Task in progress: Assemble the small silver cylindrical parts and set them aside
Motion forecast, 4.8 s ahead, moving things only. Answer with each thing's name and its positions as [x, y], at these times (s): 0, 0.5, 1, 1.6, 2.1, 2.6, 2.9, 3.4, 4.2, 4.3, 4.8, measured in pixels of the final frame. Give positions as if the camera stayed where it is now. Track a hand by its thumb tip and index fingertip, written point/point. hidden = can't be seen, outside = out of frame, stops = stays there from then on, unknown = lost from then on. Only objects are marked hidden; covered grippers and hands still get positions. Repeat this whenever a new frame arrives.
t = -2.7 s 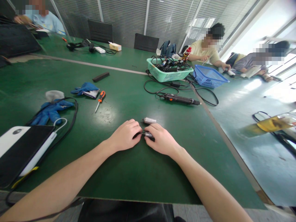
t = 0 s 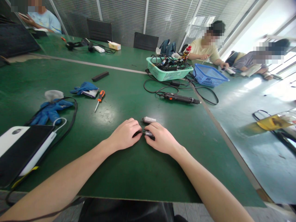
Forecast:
small silver cylindrical part: [148, 133] [148, 133] [148, 134] [148, 133] [148, 134] [148, 134] [148, 134] [148, 134] [208, 125] [208, 125] [210, 127]
right hand: [147, 136]/[144, 132] [147, 136]/[144, 132] [147, 136]/[144, 132] [147, 136]/[144, 132] [145, 137]/[144, 134] [146, 137]/[145, 134] [147, 137]/[144, 134] [145, 137]/[144, 133] [206, 126]/[207, 122] [201, 121]/[204, 117] [147, 126]/[144, 117]

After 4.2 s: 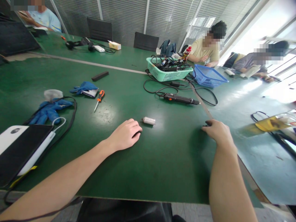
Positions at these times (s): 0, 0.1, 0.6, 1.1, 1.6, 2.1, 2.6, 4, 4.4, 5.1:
small silver cylindrical part: [148, 121] [148, 121] [147, 123] [146, 134] stops
right hand: [205, 127]/[206, 122] [200, 121]/[203, 117] [146, 126]/[144, 118] [144, 136]/[141, 133] [146, 137]/[143, 132] stops

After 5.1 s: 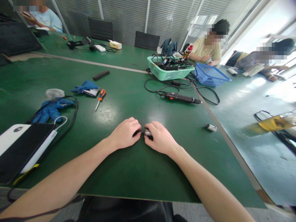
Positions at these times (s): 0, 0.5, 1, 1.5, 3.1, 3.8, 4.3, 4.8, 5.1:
small silver cylindrical part: [211, 128] [211, 128] [211, 128] [211, 128] hidden hidden hidden hidden [154, 129]
small silver cylindrical part: [148, 133] [148, 132] [147, 132] [148, 132] [203, 120] [196, 120] [141, 128] [145, 128] [143, 123]
left hand: [140, 132]/[140, 133] [139, 131]/[139, 133] [139, 132]/[139, 133] [141, 132]/[140, 134] [139, 130]/[139, 132] [139, 130]/[140, 132] [137, 129]/[138, 129] [139, 131]/[141, 127] [138, 127]/[138, 124]
right hand: [147, 136]/[145, 131] [147, 136]/[145, 131] [147, 136]/[145, 131] [147, 135]/[145, 131] [202, 124]/[204, 119] [197, 124]/[196, 120] [150, 132]/[142, 123] [150, 132]/[146, 122] [151, 132]/[155, 124]

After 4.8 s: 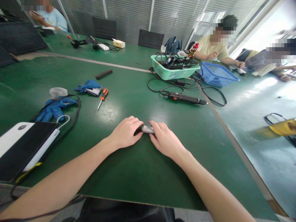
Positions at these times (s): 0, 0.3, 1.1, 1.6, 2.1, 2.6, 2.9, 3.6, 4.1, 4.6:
small silver cylindrical part: hidden [157, 132] [148, 139] [147, 138] [148, 138] [148, 140] [148, 141] [148, 140] stops
left hand: [142, 132]/[143, 127] [140, 128]/[141, 125] [141, 130]/[143, 124] [140, 129]/[143, 123] [143, 138]/[142, 137] stops
right hand: [152, 134]/[149, 123] [154, 133]/[158, 125] [152, 142]/[152, 140] [151, 141]/[152, 138] [152, 141]/[153, 139] [151, 143]/[152, 139] [148, 142]/[149, 139] [145, 139]/[143, 126] [147, 140]/[145, 135] [149, 140]/[147, 137]

